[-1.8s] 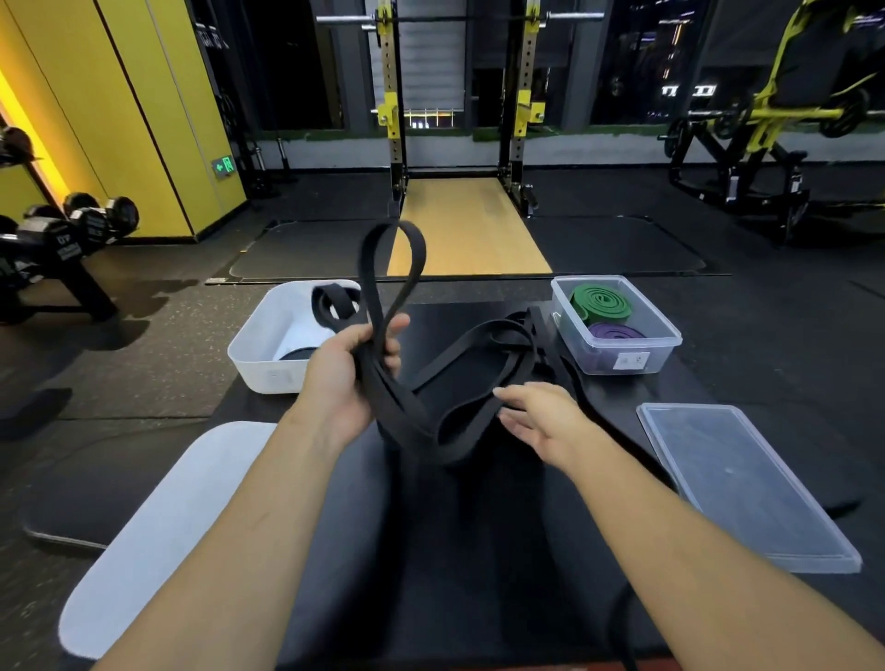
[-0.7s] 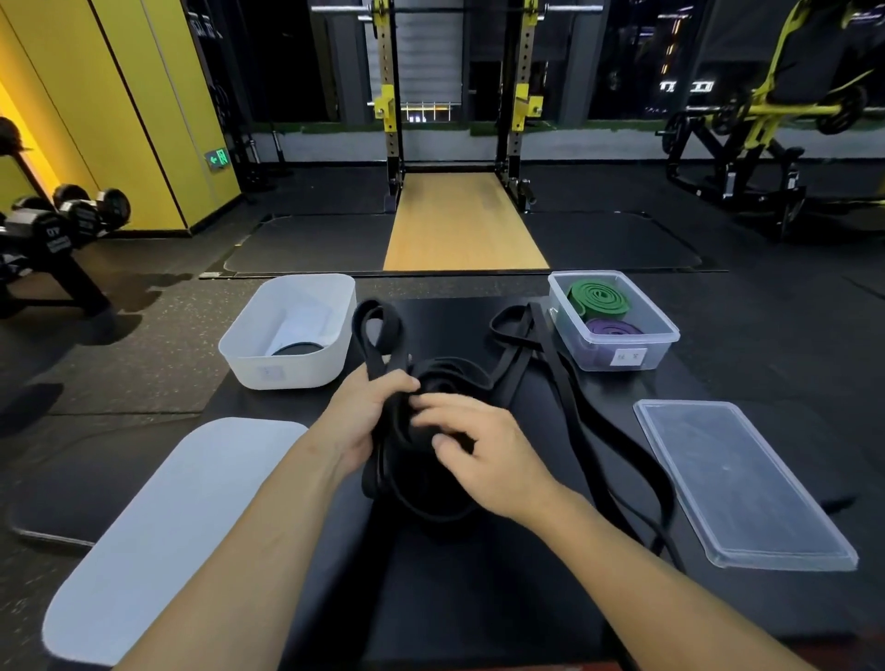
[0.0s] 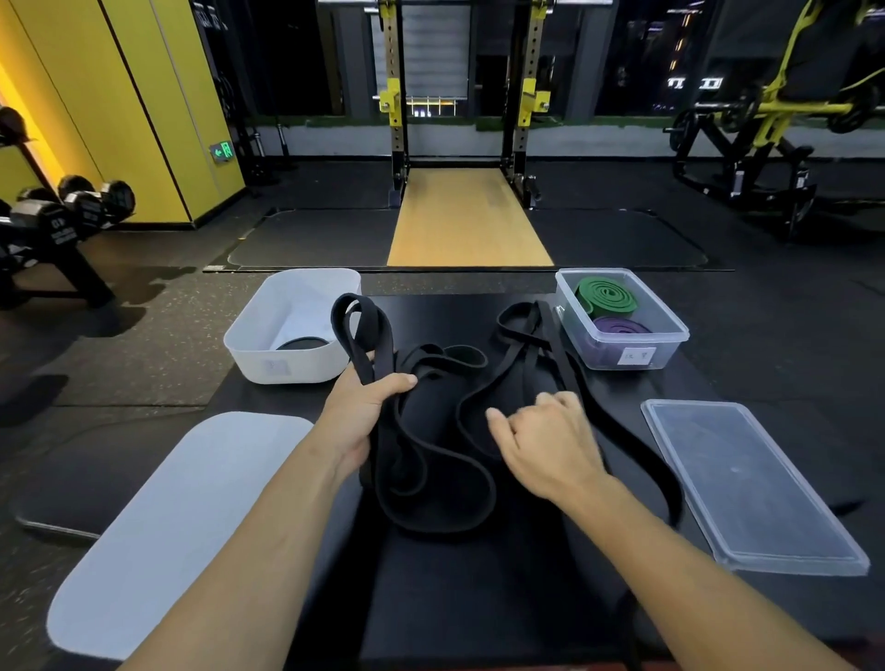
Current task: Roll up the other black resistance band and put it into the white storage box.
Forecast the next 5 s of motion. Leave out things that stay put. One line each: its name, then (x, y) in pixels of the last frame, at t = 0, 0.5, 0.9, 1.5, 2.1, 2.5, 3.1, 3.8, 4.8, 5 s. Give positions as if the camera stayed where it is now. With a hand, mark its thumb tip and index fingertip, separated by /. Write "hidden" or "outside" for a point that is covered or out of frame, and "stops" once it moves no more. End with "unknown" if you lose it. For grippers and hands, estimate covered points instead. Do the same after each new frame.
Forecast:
black resistance band: (412, 429) (415, 429) (423, 428) (430, 411) (428, 398) (440, 397) (445, 410) (449, 405) (434, 410) (428, 416)
left hand: (414, 382)/(412, 362) (425, 375)/(424, 357) (417, 381)/(434, 367) (377, 352)/(397, 360) (365, 478)/(409, 392) (432, 422)/(399, 423) (381, 403)/(399, 402) (446, 429)/(403, 381) (396, 425)/(382, 404) (421, 482)/(396, 469)
right hand: (492, 408)/(520, 449) (550, 396)/(577, 422) (434, 356)/(414, 379) (494, 346)/(483, 330) (473, 338)/(493, 357) (471, 376)/(482, 344) (473, 361)/(489, 338) (468, 398)/(477, 356) (487, 393)/(484, 381) (459, 518)/(451, 501)

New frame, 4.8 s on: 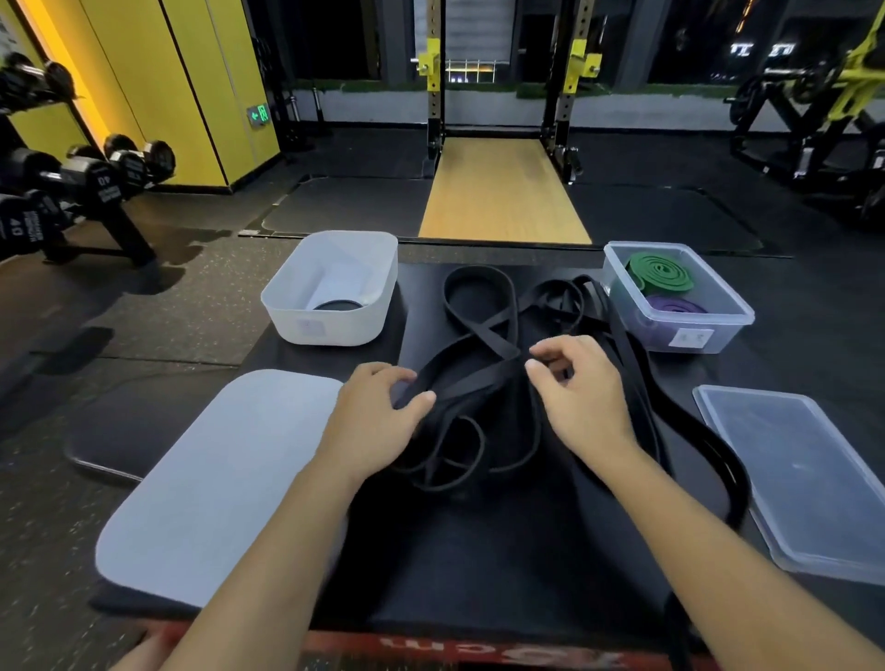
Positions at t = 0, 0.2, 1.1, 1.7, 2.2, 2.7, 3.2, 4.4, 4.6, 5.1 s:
black resistance band: (473, 380) (467, 385) (459, 374) (480, 410) (477, 415) (483, 411) (495, 413) (485, 418) (485, 416) (496, 374)
left hand: (434, 393)/(418, 370) (458, 452)/(431, 438) (412, 384)/(411, 406) (428, 399)/(413, 426) (485, 439)/(449, 406) (514, 497)/(528, 437) (471, 506)/(518, 517) (473, 492)/(488, 470) (470, 502)/(500, 479) (498, 434)/(517, 381)
right hand: (531, 366)/(528, 353) (496, 492)/(488, 474) (517, 515)/(518, 513) (523, 533)/(512, 535) (515, 588)/(520, 603) (519, 597)/(512, 606) (559, 483)/(564, 448) (502, 452)/(520, 442) (503, 431)/(541, 434) (527, 454)/(525, 433)

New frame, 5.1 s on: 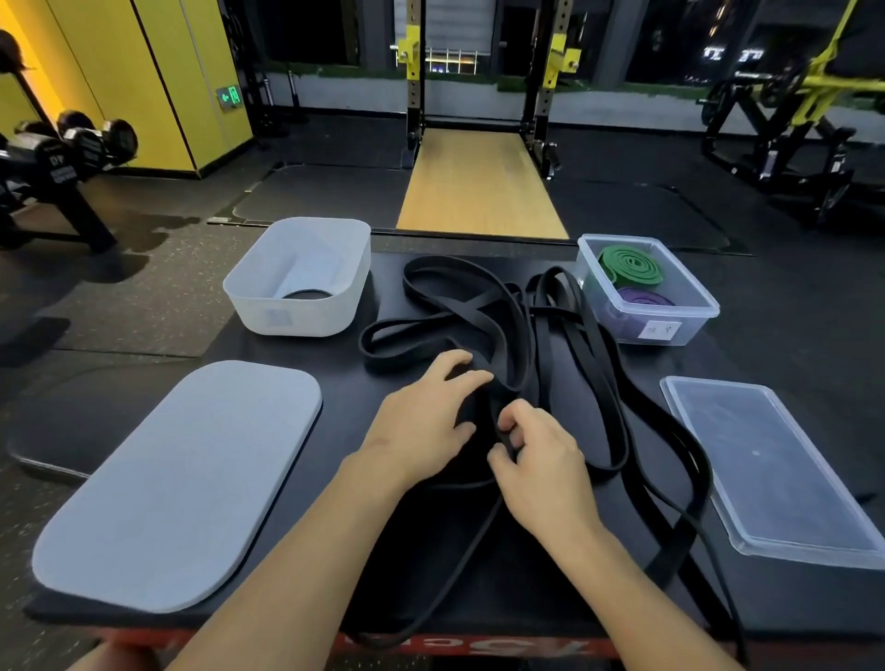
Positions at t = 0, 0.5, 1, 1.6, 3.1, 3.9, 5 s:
black resistance band: (467, 362) (485, 361) (479, 360) (472, 381) (483, 383) (496, 387) (495, 390)
left hand: (469, 423)/(489, 370) (467, 338)/(456, 370) (488, 354)/(482, 375) (488, 393)/(476, 403) (480, 341)/(498, 317) (485, 340)/(479, 366) (496, 332)/(515, 319)
right hand: (497, 443)/(495, 422) (508, 413)/(511, 398) (493, 415)/(496, 396) (508, 378)/(508, 383) (518, 348)/(496, 371) (504, 363)/(479, 356) (530, 360)/(482, 396)

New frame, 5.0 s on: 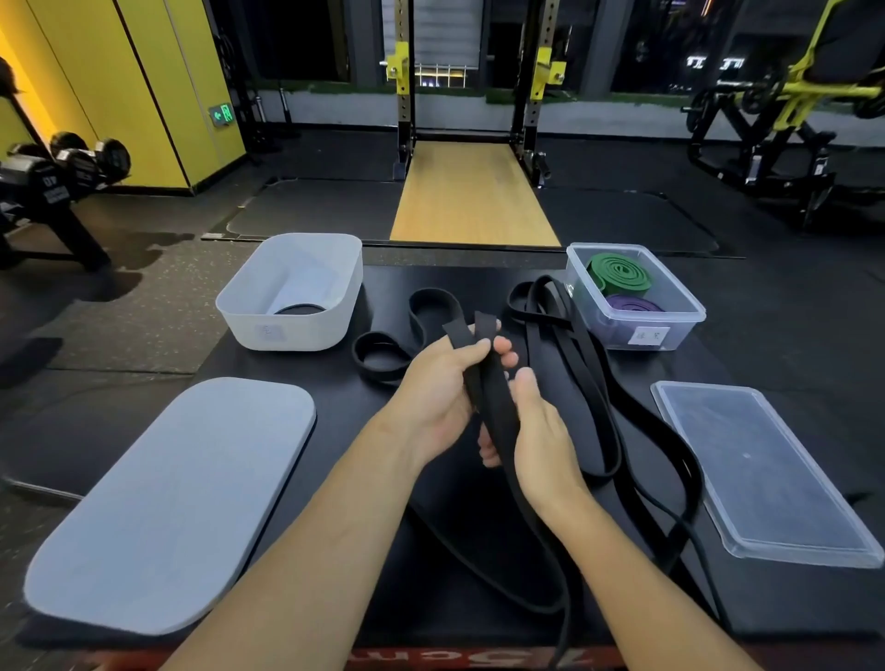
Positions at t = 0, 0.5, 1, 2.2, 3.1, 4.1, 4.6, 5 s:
black resistance band: (487, 401) (475, 437) (489, 439) (499, 446) (460, 444) (470, 451) (454, 475) (451, 457)
left hand: (486, 344)/(504, 330) (485, 415)/(511, 408) (492, 405)/(518, 414) (468, 306)/(468, 326) (447, 395)/(443, 399) (449, 341)/(498, 371) (467, 406)/(520, 432) (454, 424)/(507, 435)
right hand: (520, 371)/(473, 408) (494, 367)/(490, 394) (480, 379)/(478, 361) (503, 389)/(494, 370) (462, 412)/(453, 370) (471, 453)/(447, 448) (496, 383)/(481, 398) (519, 344)/(520, 338)

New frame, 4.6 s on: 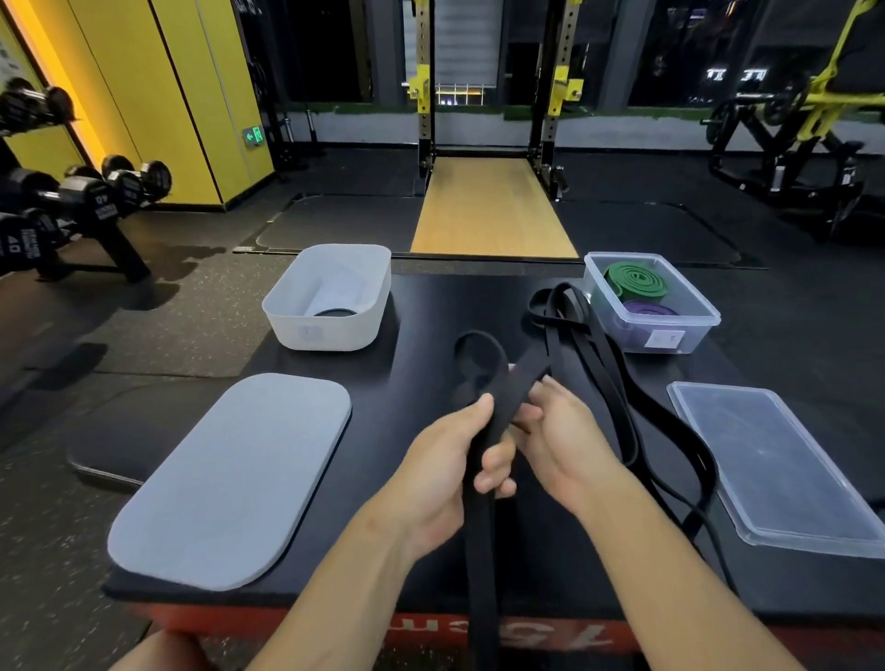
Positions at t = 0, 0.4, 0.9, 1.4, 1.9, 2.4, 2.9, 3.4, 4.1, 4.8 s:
black resistance band: (481, 457) (477, 442) (481, 415) (455, 443) (457, 445) (456, 446) (475, 445) (486, 474) (449, 490) (441, 488)
left hand: (494, 393)/(541, 418) (481, 409)/(530, 419) (469, 434)/(497, 438) (448, 450)/(459, 437) (454, 434)/(477, 444) (467, 442)/(478, 459) (487, 451)/(491, 473) (466, 448)/(480, 472) (458, 410)/(444, 441) (424, 397)/(432, 410)
right hand: (519, 376)/(505, 388) (540, 342)/(540, 337) (536, 286)/(551, 272) (521, 350)/(522, 343) (461, 404)/(461, 405) (456, 388)/(452, 388) (477, 377)/(472, 363) (483, 408)/(492, 381) (490, 429)/(491, 376) (487, 428)/(477, 407)

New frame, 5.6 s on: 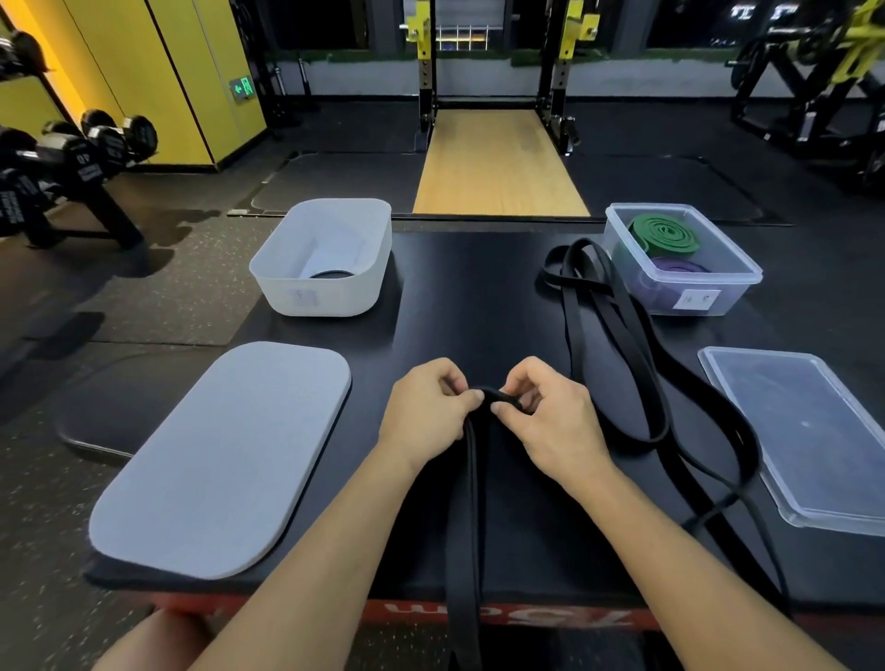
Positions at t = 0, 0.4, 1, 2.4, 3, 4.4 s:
left hand: (478, 388)/(464, 394) (482, 397)/(488, 386) (477, 397)/(483, 389) (475, 409)/(477, 395) (481, 400)/(480, 393) (468, 397)/(481, 398)
right hand: (495, 407)/(511, 401) (492, 411)/(510, 401) (491, 430)/(477, 413) (478, 423)/(472, 404) (472, 421)/(483, 405) (483, 425)/(500, 424)

